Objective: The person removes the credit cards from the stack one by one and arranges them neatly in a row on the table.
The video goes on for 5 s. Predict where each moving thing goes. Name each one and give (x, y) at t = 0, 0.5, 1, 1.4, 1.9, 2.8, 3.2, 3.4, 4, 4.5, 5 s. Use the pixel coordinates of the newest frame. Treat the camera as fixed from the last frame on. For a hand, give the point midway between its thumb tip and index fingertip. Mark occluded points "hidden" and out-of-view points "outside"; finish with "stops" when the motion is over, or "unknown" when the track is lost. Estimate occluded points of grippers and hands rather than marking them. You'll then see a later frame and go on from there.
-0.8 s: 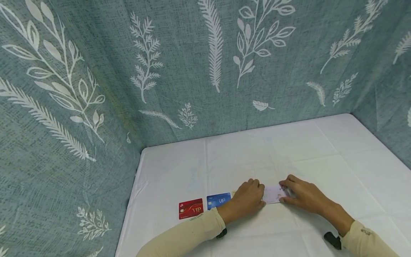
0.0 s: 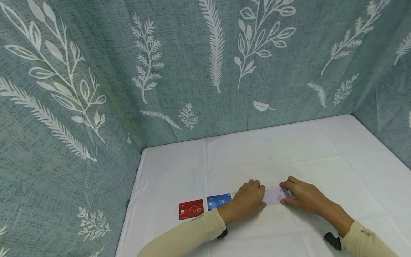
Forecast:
left hand: (253, 195) (253, 196) (253, 196) (253, 195) (253, 196) (253, 195) (253, 196) (253, 196) (252, 196) (247, 190) (234, 185)
right hand: (270, 192) (269, 193) (270, 192) (270, 192) (269, 192) (270, 192) (269, 192) (269, 192) (269, 192) (274, 187) (274, 183)

